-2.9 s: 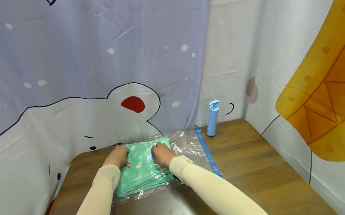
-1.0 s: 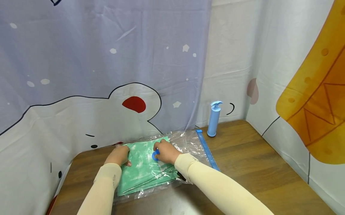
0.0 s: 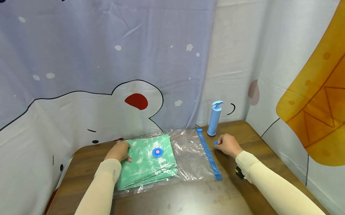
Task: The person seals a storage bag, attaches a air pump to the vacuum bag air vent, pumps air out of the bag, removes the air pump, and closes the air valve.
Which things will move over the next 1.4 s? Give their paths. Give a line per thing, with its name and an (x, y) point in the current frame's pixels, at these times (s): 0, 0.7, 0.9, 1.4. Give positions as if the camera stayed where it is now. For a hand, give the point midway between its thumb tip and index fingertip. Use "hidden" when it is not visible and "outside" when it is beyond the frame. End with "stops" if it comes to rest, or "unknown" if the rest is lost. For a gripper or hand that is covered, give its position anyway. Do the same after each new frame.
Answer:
round blue valve cap: (217, 143) (223, 148) stops
right hand: (214, 145) (217, 129) (216, 117) (209, 116)

